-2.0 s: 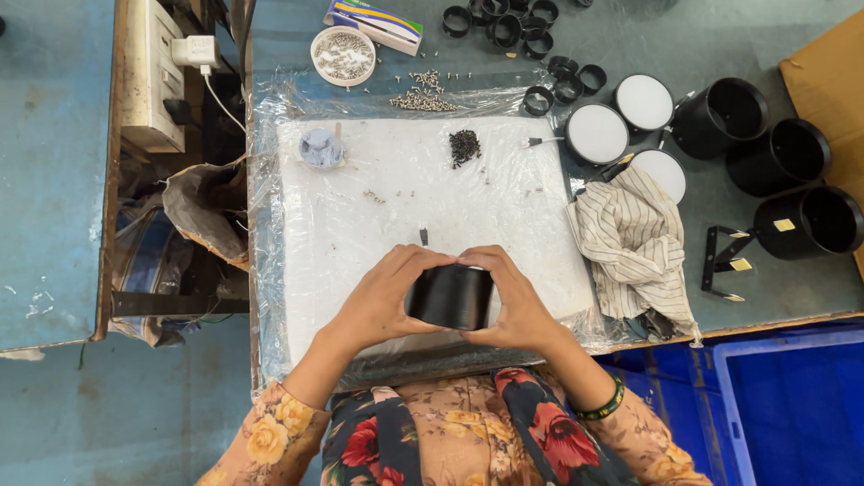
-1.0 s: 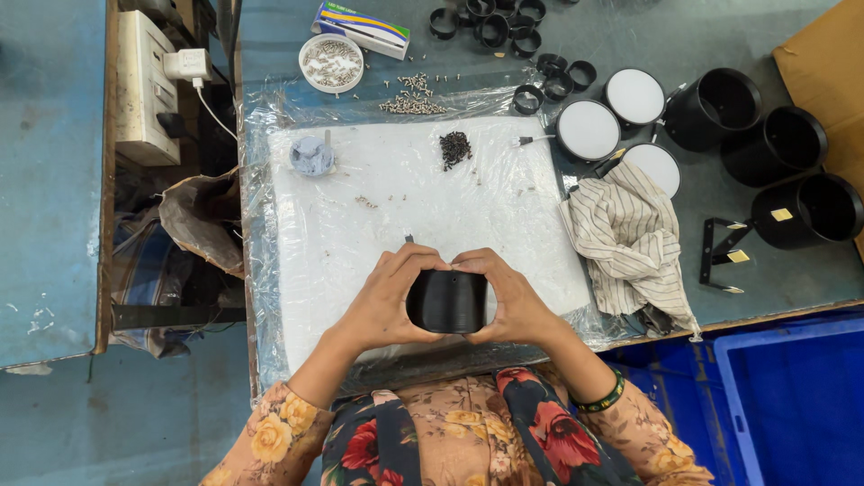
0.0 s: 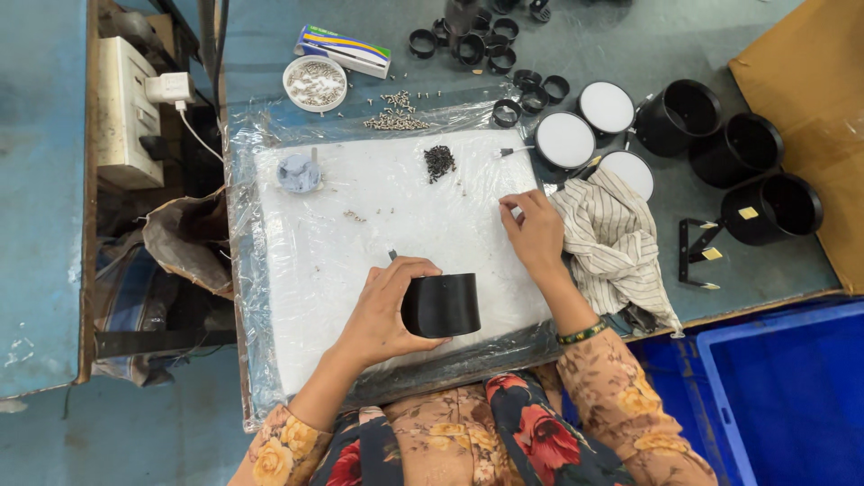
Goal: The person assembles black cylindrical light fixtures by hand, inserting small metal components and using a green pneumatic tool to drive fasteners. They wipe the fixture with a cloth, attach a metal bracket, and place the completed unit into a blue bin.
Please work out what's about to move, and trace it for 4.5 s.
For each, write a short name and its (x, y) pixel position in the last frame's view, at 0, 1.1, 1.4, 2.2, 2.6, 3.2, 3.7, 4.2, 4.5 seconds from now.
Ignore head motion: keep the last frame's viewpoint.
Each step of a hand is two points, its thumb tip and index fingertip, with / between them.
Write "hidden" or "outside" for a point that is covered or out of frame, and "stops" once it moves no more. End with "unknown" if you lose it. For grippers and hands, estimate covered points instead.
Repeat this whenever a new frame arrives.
green hanging power screwdriver: hidden hidden hidden hidden (620, 174) (608, 197) (606, 202) (594, 192) (573, 195)
small silver screw: (520, 217) (443, 280) (445, 278) (438, 274) stops
left hand: (445, 341)/(434, 274) (446, 345)/(436, 286) (446, 341)/(437, 286) (444, 327)/(432, 279) stops
right hand: (500, 210)/(500, 203) (453, 291)/(451, 287) (452, 290)/(452, 279) unknown

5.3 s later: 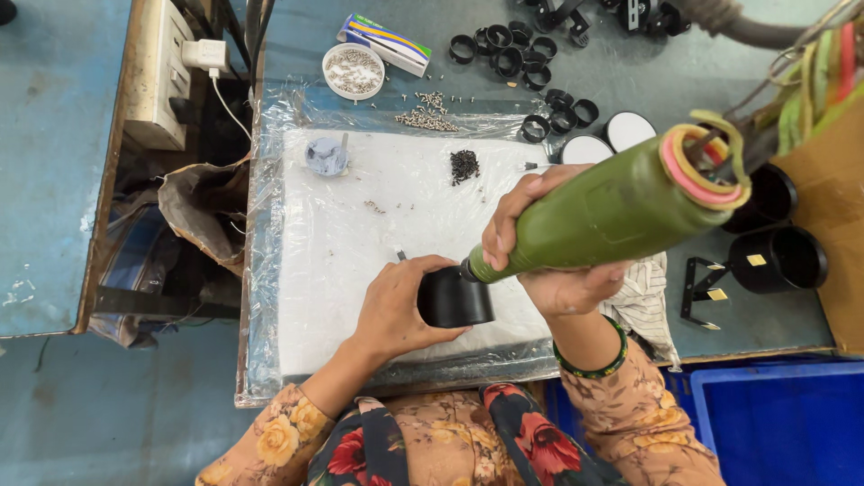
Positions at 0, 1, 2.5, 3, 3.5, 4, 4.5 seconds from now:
black cylindrical light fixture with white face: (455, 297) (455, 297) (554, 313) outside (697, 485) (684, 434) (661, 421)
green hanging power screwdriver: (607, 212) (593, 158) hidden hidden hidden hidden hidden
left hand: (461, 325)/(448, 263) (460, 324)/(444, 263) (539, 284)/(531, 265) (669, 447)/(728, 419) (678, 445)/(698, 428) (696, 458)/(727, 442) (692, 457)/(719, 444)
right hand: (632, 276)/(543, 190) (606, 214)/(521, 153) (577, 352)/(598, 314) outside outside/(709, 478) (680, 433)/(692, 450) (686, 434)/(680, 435)

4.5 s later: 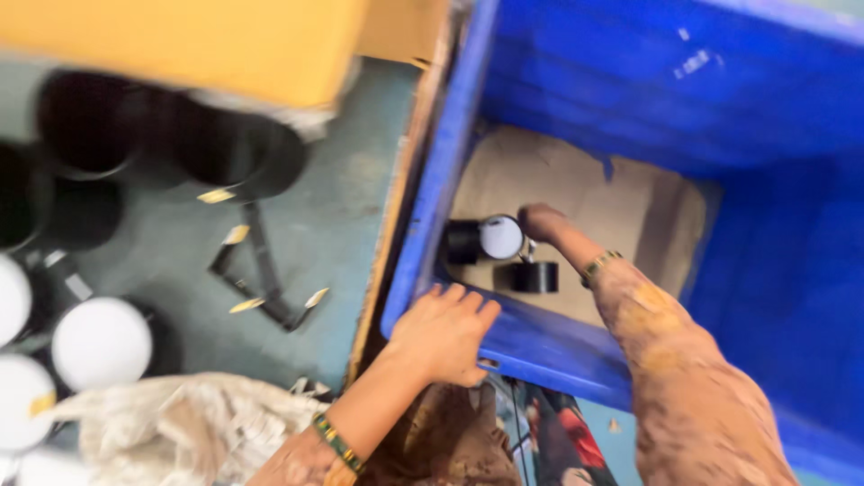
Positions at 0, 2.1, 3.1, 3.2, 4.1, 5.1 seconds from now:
empty black cylindrical housing: (243, 146) (262, 392) outside stops
round LED module with white face: (103, 344) (103, 344) (103, 344) (103, 344) (103, 344) (215, 458)
left hand: (478, 370)/(483, 317) outside outside outside outside outside
right hand: (518, 221)/(519, 222) (295, 433)/(306, 428) outside outside (219, 267)/(243, 230) outside/(202, 401)

